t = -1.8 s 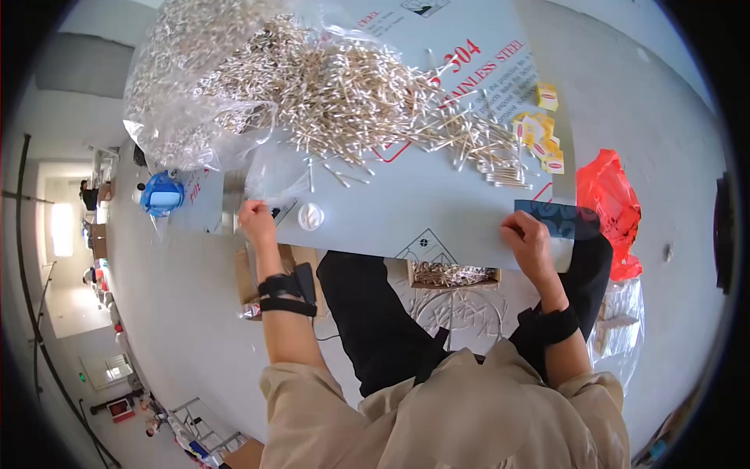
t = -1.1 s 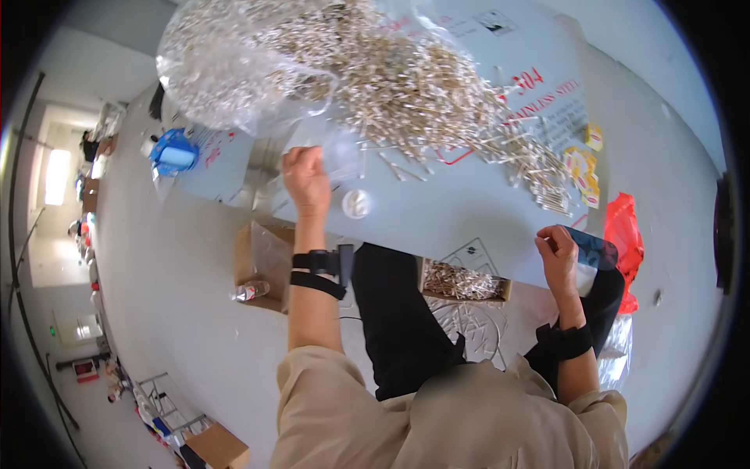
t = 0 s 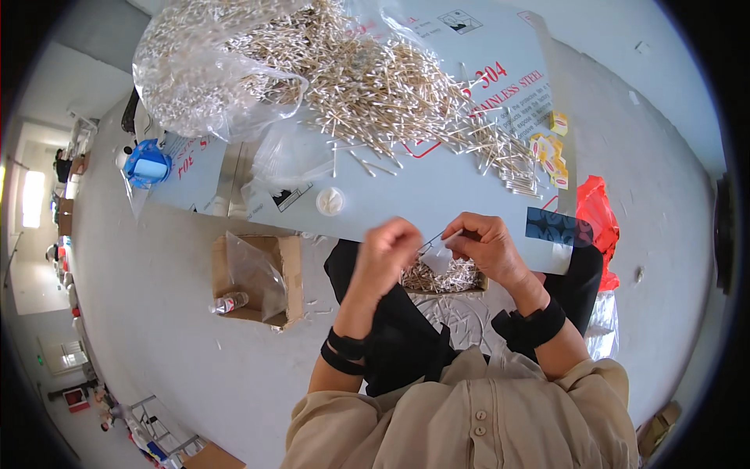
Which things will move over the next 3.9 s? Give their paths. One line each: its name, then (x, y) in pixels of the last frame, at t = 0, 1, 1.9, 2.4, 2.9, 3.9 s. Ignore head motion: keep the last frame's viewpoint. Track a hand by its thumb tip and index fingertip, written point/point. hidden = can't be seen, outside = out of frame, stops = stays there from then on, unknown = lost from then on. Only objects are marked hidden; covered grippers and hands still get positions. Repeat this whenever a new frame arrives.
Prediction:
small clear plastic bag: (438, 256) (508, 287) (549, 286) (555, 290) (593, 245) (594, 231)
left hand: (417, 240)/(415, 246) (410, 227)/(410, 220) (545, 277)/(536, 280) (554, 279)/(548, 281) (562, 241)/(567, 238) (578, 217)/(583, 214)
right hand: (449, 245)/(442, 237) (512, 270)/(509, 277) (552, 274)/(545, 281) (556, 279)/(552, 284) (585, 266)/(581, 269) (580, 236)/(576, 237)

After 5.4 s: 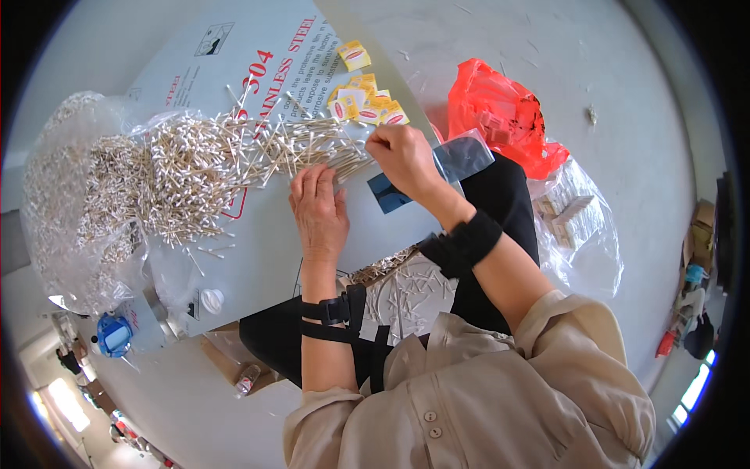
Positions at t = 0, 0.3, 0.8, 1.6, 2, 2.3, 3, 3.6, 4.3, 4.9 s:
small bunch of cotton swabs: (347, 165) (347, 165) (347, 165) (356, 178) (347, 183) (347, 183) (357, 200) (363, 201) (366, 202) (345, 209)
left hand: (341, 195)/(333, 171) (335, 203)/(329, 180) (330, 192)/(328, 186) (341, 188)/(337, 180) (297, 212)/(293, 206) (287, 235)/(284, 232) (340, 210)/(338, 205) (363, 196)/(344, 164) (361, 175)/(319, 147) (337, 260)/(289, 251)
right hand: (373, 146)/(377, 147) (359, 141)/(365, 137) (381, 184)/(384, 182) (361, 147)/(366, 144) (388, 280)/(389, 276) (387, 282)/(385, 284) (377, 224)/(379, 218) (376, 224)/(380, 217) (376, 226)/(379, 219) (374, 213)/(354, 184)

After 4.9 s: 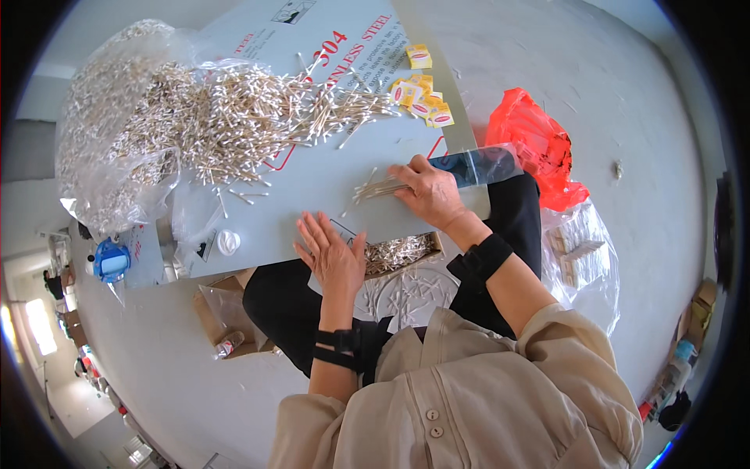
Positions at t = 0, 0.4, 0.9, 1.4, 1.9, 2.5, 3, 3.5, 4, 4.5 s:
white tissue: hidden hidden hidden hidden (214, 344) (214, 344) (218, 339) (234, 345) (187, 370) (322, 289)
small bunch of cotton swabs: (380, 188) (365, 184) (352, 121) hidden hidden hidden hidden hidden hidden hidden
loose heap of cotton swabs: (340, 109) (340, 109) (325, 103) (345, 88) stops
left hand: (360, 234)/(318, 214) (339, 283)/(324, 278) (347, 163)/(346, 139) (200, 263)/(202, 282) (298, 347)/(291, 344) (307, 314)/(305, 315) (298, 323)/(287, 320) (290, 338)/(289, 339) (259, 344)/(257, 342) (316, 257)/(315, 243)
right hand: (405, 198)/(395, 165) (384, 182)/(375, 165) (370, 128)/(373, 125) (380, 117)/(365, 103) (384, 195)/(384, 191) (379, 178)/(390, 179) (381, 174)/(393, 175) (378, 177)/(389, 180) (312, 321)/(293, 289) (398, 277)/(388, 263)

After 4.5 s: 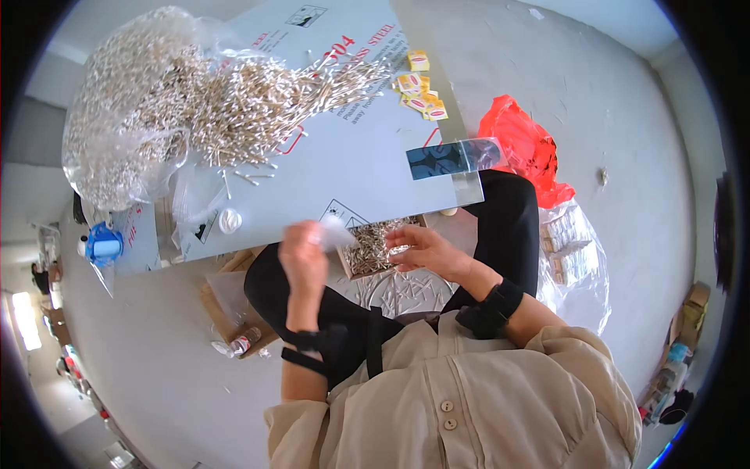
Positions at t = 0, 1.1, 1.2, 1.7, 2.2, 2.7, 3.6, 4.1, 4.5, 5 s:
white tissue: (333, 232) (286, 93) (291, 86) (338, 79) (267, 151) (190, 142) (210, 138) (223, 124) (232, 116) (272, 82)
loose heap of cotton swabs: (348, 82) (321, 66) (319, 59) stops
left hand: (315, 239)/(314, 225) (321, 123)/(297, 103) (332, 130)/(313, 103) (375, 132)/(361, 102) (301, 222)/(298, 209) (312, 223)/(311, 214) (289, 184)/(284, 181) (313, 206)/(304, 187) (287, 157)/(281, 136) (314, 172)/(322, 153)
right hand: (395, 255)/(385, 244) (338, 66)/(330, 73) (331, 58)/(325, 66) (387, 72)/(382, 76) (330, 167)/(329, 171) (270, 162)/(265, 154) (276, 138)/(270, 135) (271, 199)/(258, 201) (268, 141)/(254, 145) (341, 62)/(335, 66)

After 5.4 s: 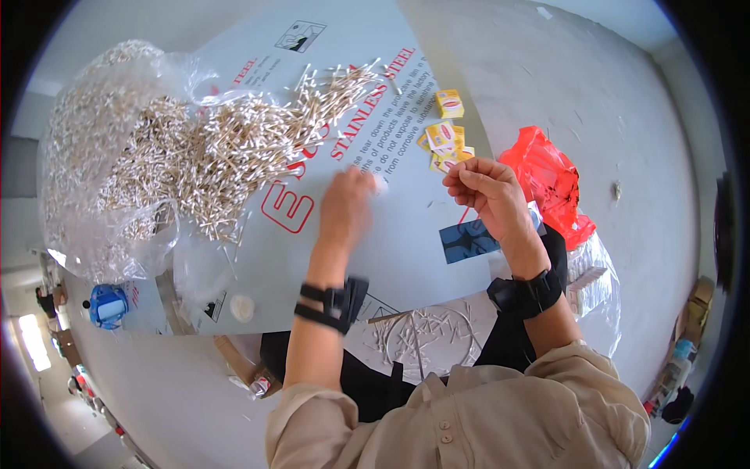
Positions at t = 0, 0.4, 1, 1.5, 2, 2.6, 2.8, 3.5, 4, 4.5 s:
white tissue: (377, 184) (389, 151) (449, 189) (460, 230) (456, 260) (452, 293) (451, 291) (429, 311) (414, 322) (415, 313)
left hand: (360, 196)/(369, 189) (371, 157)/(380, 147) (431, 199)/(440, 194) (441, 236)/(454, 227) (448, 310)/(452, 307) (446, 294)/(444, 284) (444, 293)/(443, 285) (419, 300)/(424, 294) (400, 317)/(400, 308) (415, 317)/(406, 309)
right hand: (464, 169)/(455, 171) (524, 187)/(515, 188) (541, 236)/(534, 238) (527, 253)/(523, 254) (522, 241)/(520, 240) (486, 226)/(495, 235) (482, 227)/(490, 231) (506, 249)/(512, 242) (458, 281)/(459, 277) (471, 288)/(501, 246)

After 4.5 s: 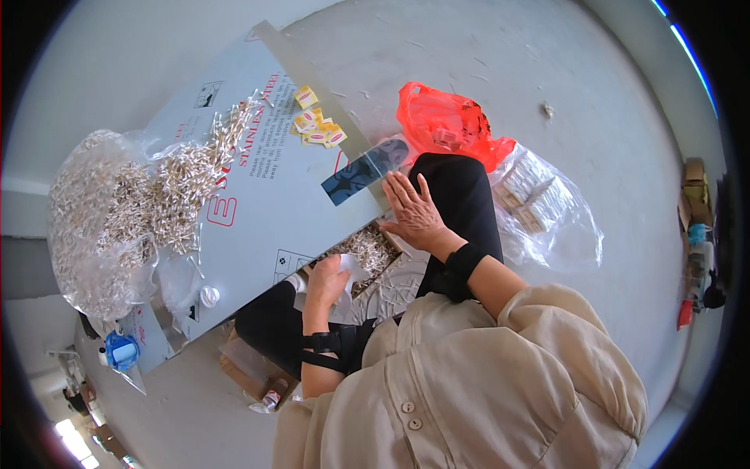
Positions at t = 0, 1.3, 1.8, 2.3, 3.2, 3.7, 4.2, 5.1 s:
white tissue: (348, 269) (356, 277) (357, 277) (320, 247) (308, 247) (329, 247) (249, 328) (281, 385)
left hand: (348, 272)/(340, 267) (353, 278)/(345, 272) (353, 278)/(343, 274) (317, 254)/(312, 248) (300, 247)/(293, 242) (331, 266)/(323, 242) (233, 331)/(243, 336) (277, 393)/(276, 392)
right hand: (383, 228)/(390, 182) (399, 214)/(385, 184) (398, 213)/(382, 184) (396, 217)/(386, 191) (349, 238)/(345, 205) (331, 251)/(332, 251) (335, 234)/(333, 238) (335, 236)/(335, 241)

